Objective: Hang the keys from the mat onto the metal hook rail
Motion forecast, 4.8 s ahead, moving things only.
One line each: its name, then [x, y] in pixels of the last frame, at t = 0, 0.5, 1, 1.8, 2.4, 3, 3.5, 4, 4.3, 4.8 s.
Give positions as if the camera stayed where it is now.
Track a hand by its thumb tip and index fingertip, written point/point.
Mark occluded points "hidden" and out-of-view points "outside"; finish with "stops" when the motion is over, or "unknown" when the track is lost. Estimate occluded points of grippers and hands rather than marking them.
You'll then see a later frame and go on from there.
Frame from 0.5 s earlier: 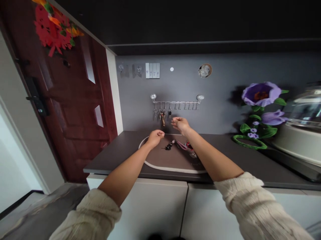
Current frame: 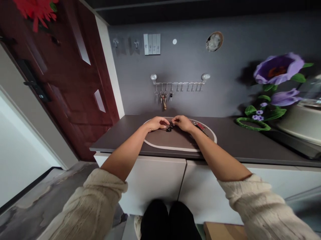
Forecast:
bunch of black-headed keys: [170, 128] [169, 128] [166, 126] [168, 123] [171, 121] [176, 112] [180, 96] stops
left hand: [167, 128]/[170, 125] [169, 128]/[170, 127] [167, 122]/[166, 121] [168, 118]/[168, 117] [168, 116]/[167, 114] [168, 117]/[168, 119] stops
right hand: [173, 123]/[172, 123] [173, 125]/[171, 125] [173, 124]/[171, 125] [169, 119]/[169, 121] [172, 116]/[173, 117] [178, 108]/[178, 110] [182, 94]/[181, 94] [181, 93]/[179, 92] [181, 95]/[179, 94] [182, 95]/[181, 95]

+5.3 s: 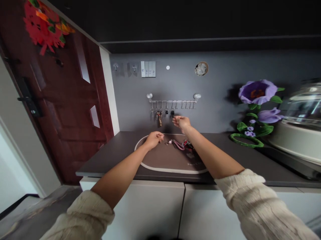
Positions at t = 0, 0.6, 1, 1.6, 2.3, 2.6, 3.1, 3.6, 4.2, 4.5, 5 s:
keychain with pink loop strap: [178, 144] [176, 144] [176, 145] [175, 144] [173, 144] [173, 144] [174, 139] [179, 135] [182, 120] [181, 115] [180, 115]
left hand: [164, 137]/[164, 137] [166, 144]/[168, 143] [167, 143]/[167, 145] [164, 139]/[165, 141] [161, 132]/[162, 134] [161, 131]/[162, 132] [164, 132]/[165, 134] [165, 129]/[165, 130] [169, 126]/[170, 127] stops
right hand: [176, 118]/[175, 118] [172, 140]/[171, 138] [172, 142]/[170, 139] [171, 141]/[170, 139] [167, 139]/[167, 139] [169, 136]/[168, 135] [172, 129]/[172, 129] [176, 125]/[175, 126] [182, 110]/[182, 112] [181, 106]/[180, 107] [180, 107]/[178, 107]

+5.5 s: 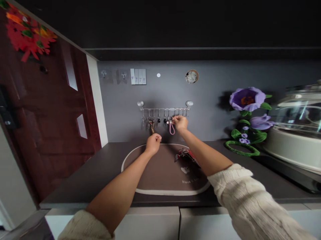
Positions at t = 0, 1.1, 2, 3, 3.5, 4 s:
key with red cord: [182, 154] [182, 154] [180, 156] [179, 150] [178, 147] [178, 142]
left hand: [160, 138]/[161, 139] [173, 144]/[173, 144] [180, 151]/[180, 153] [175, 142]/[175, 142] [173, 137]/[173, 137] [173, 135]/[172, 135]
right hand: [173, 118]/[173, 118] [182, 137]/[183, 140] [185, 150]/[184, 151] [183, 148]/[183, 149] [180, 146]/[179, 147] [180, 144]/[179, 144]

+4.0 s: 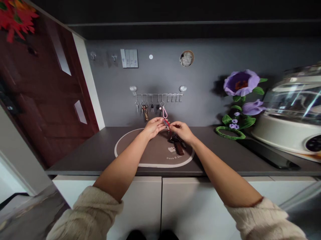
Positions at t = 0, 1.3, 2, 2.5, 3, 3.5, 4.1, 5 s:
key with red cord: [168, 125] [170, 115] [169, 105] stops
left hand: [163, 119]/[163, 119] [166, 121]/[166, 119] [162, 121]/[163, 121] [162, 121]/[162, 122] [164, 124]/[164, 124] [167, 128]/[167, 128] [169, 134]/[169, 134] [172, 134]/[171, 134]
right hand: [170, 127]/[169, 127] [168, 108]/[169, 106] [170, 98]/[169, 97] [170, 101]/[168, 100] [172, 103]/[168, 100] [172, 112]/[171, 110] [175, 135]/[175, 136] [173, 132]/[174, 134]

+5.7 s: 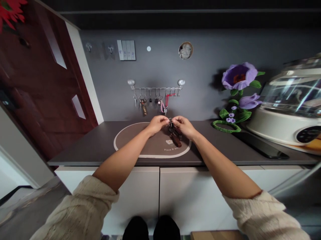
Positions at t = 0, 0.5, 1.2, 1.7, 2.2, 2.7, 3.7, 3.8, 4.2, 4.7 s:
key bunch with brown leather fob: [174, 134] [170, 131] [167, 121] [172, 106] stops
left hand: [170, 121]/[169, 122] [169, 116]/[168, 118] [164, 112]/[163, 113] [162, 112]/[162, 113] [161, 112]/[162, 113] [161, 112]/[161, 113] [163, 117]/[163, 117] [163, 117]/[163, 118] [163, 118]/[163, 118] [165, 121]/[165, 121]
right hand: [172, 120]/[173, 122] [172, 118]/[172, 119] [171, 108]/[171, 110] [174, 95]/[174, 98] [174, 95]/[173, 96] [173, 98]/[173, 99] [174, 103]/[172, 101] [174, 105]/[172, 102] [174, 112]/[172, 108] [175, 124]/[174, 122]

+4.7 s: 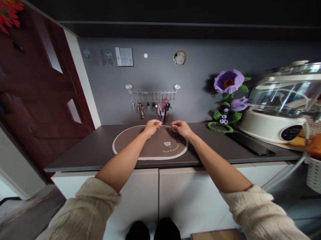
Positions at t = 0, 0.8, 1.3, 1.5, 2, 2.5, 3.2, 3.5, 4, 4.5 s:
metal keys on ring: [172, 132] [171, 130] [167, 130] [165, 129] [167, 126] [167, 122] [168, 119] [174, 110] [173, 107] [172, 108]
left hand: [163, 123]/[162, 124] [163, 123]/[162, 124] [162, 122]/[162, 122] [162, 121]/[162, 122] [165, 120]/[165, 121] [167, 120]/[166, 121] [165, 118]/[164, 118] [164, 118]/[163, 119] stops
right hand: [172, 126]/[171, 124] [169, 129]/[169, 130] [166, 126]/[167, 128] [166, 125]/[166, 126] [169, 120]/[168, 121] [169, 120]/[170, 121] [171, 112]/[172, 115] [174, 102]/[176, 104] [174, 100]/[175, 99] [173, 103]/[174, 102]

